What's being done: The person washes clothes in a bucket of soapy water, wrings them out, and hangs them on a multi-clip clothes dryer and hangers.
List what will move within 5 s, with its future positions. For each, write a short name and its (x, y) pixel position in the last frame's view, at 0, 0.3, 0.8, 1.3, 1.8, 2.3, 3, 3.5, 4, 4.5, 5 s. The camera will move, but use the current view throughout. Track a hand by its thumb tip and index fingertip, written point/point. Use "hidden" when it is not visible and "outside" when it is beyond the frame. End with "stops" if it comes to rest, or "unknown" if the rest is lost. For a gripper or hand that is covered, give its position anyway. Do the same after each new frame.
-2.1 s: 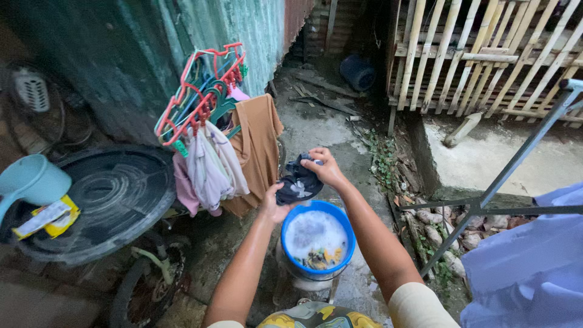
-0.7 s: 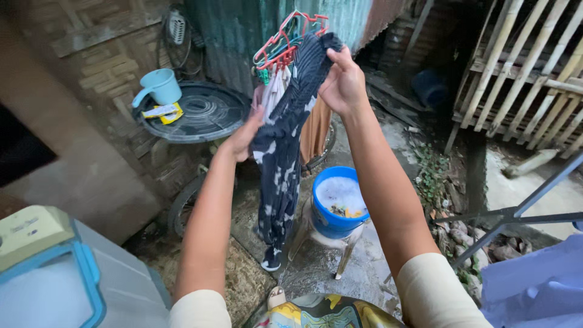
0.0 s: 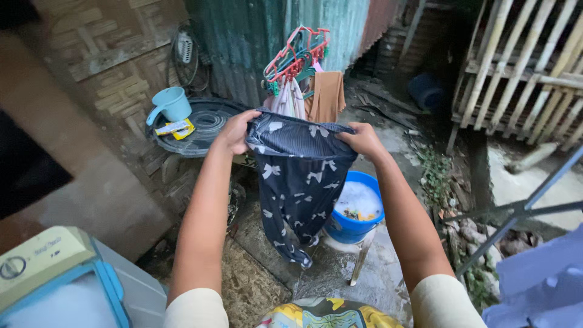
navy pants with white bow print: (299, 182) (288, 177) (267, 176) (260, 168) (279, 138) (291, 118) (289, 114) (294, 107) (301, 106) (295, 108) (292, 109)
dark green plastic hanger: hidden hidden hidden hidden hidden hidden hidden hidden hidden (332, 17) (344, 17)
left hand: (257, 113)/(266, 115) (253, 108)/(243, 106) (240, 111)/(245, 117) (239, 92)/(249, 105) (256, 71)/(276, 76) (258, 82)/(275, 76) (264, 85)/(273, 80) (267, 82)/(278, 74) (273, 85)/(281, 71) (281, 82)/(281, 66) (281, 79)/(282, 71)
right hand: (340, 136)/(341, 135) (344, 123)/(341, 126) (323, 125)/(319, 125) (303, 146)/(301, 144) (312, 102)/(308, 103) (324, 33)/(325, 30) (308, 50)/(312, 53) (306, 60)/(309, 63) (303, 46)/(304, 49) (334, 19)/(332, 13) (333, 20)/(329, 23)

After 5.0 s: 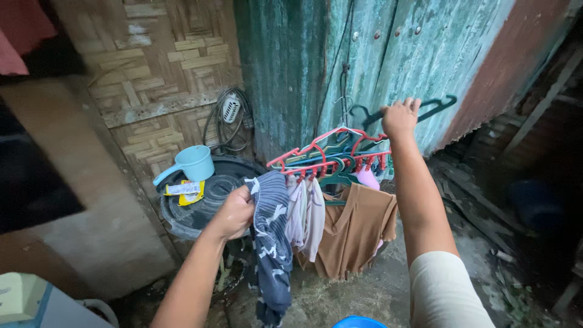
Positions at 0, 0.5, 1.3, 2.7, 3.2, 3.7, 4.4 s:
navy pants with white bow print: (271, 244) (269, 252) (219, 283) outside outside outside outside
dark green plastic hanger: (405, 111) (427, 96) (407, 133) outside (348, 324) outside outside
left hand: (269, 199)/(276, 185) (262, 201)/(268, 187) (231, 208)/(243, 200) (290, 291)/(297, 287) (295, 314)/(300, 318) (265, 309)/(274, 306) (261, 315)/(264, 303)
right hand: (388, 112)/(384, 114) (432, 97)/(437, 94) (414, 143)/(412, 137) outside outside outside outside

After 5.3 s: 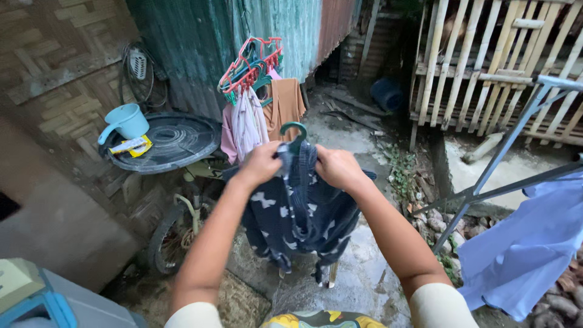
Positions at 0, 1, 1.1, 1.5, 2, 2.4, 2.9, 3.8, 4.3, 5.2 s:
navy pants with white bow print: (299, 205) (310, 194) (308, 190) (306, 197) (282, 193) (268, 185) (239, 223) outside outside outside
dark green plastic hanger: (295, 138) (319, 135) (323, 129) (300, 122) (287, 127) (267, 134) (230, 163) (79, 294) outside outside
left hand: (287, 154)/(289, 146) (289, 137)/(284, 140) (293, 140)/(291, 138) (275, 145)/(276, 136) (258, 145)/(256, 139) (239, 154)/(237, 147) (208, 191)/(201, 186) outside outside outside
right hand: (315, 159)/(315, 154) (334, 154)/(326, 142) (333, 152)/(331, 143) (352, 153)/(353, 144) (349, 167)/(349, 162) (304, 157)/(305, 138) (268, 175)/(274, 169) (154, 271)/(157, 257) outside outside

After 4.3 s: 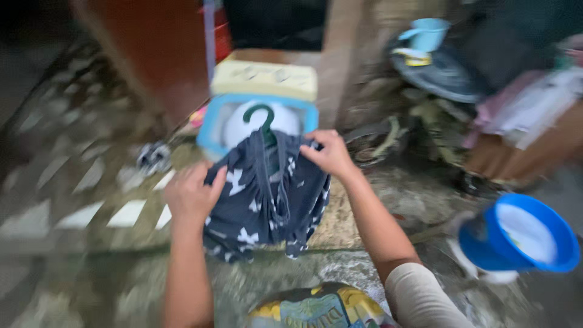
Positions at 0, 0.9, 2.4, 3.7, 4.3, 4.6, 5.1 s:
navy pants with white bow print: (264, 196) (169, 158) (61, 110) (41, 100) (87, 132) (119, 146) (143, 191)
dark green plastic hanger: (266, 132) (144, 108) (20, 77) (6, 62) (60, 84) (109, 94) (160, 109)
light blue forked clothes pole: (210, 46) (210, 46) (209, 15) (175, 35) (140, 42) (204, 99) (389, 306)
left hand: (224, 170)/(211, 171) (122, 144)/(108, 149) outside outside (13, 121)/(1, 116) (56, 124)/(56, 123) (102, 125)/(94, 113)
right hand: (302, 151)/(306, 142) (197, 116)/(196, 112) (216, 78)/(224, 84) (198, 108)/(199, 110) (188, 141)/(193, 143) (228, 174)/(229, 175) (326, 298)/(319, 295)

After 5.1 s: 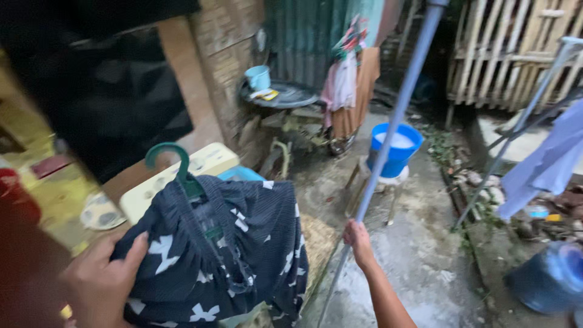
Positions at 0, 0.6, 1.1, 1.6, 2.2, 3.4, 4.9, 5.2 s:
navy pants with white bow print: (219, 253) (329, 146) (336, 106) (346, 91) (360, 81) (354, 71) (340, 78) (340, 78)
dark green plastic hanger: (187, 182) (321, 82) (342, 62) (349, 42) (361, 39) (349, 44) (342, 44) (342, 44)
light blue forked clothes pole: (378, 169) (492, 158) (485, 144) (485, 105) (474, 80) (458, 79) (314, 66) (306, 70)
left hand: (142, 236)/(121, 238) (290, 113)/(279, 114) (316, 74)/(307, 72) (332, 63)/(324, 64) (350, 56)/(344, 60) (340, 63)/(336, 71) (305, 123)/(298, 118) (302, 133)/(296, 129)
right hand: (352, 220)/(347, 227) (444, 210)/(434, 213) (447, 187)/(445, 187) (451, 153)/(443, 155) (425, 142)/(421, 144) (414, 138)/(411, 141) (309, 114)/(310, 116) (301, 114)/(303, 118)

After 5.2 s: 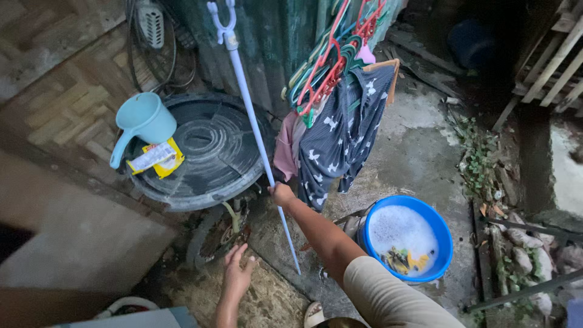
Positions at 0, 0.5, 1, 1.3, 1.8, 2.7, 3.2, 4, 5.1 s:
light blue forked clothes pole: (260, 146) (310, 176) stops
wet pale lavender garment: hidden hidden hidden hidden (403, 234) (417, 236) (402, 240) (396, 243) (414, 231)
left hand: (253, 257)/(245, 243) (290, 241)/(287, 225) (360, 244)/(361, 228) (385, 243)/(386, 231) (388, 239)/(390, 228) (414, 229)/(406, 234) (389, 252)/(394, 227) (392, 245)/(382, 235) (391, 206)/(380, 200)
right hand: (266, 186)/(272, 188) (307, 210)/(309, 206) (409, 231)/(414, 226) (396, 232)/(409, 223) (411, 231)/(408, 228) (432, 213)/(431, 217) (407, 241)/(413, 222) (396, 250)/(400, 241) (438, 224)/(453, 216)

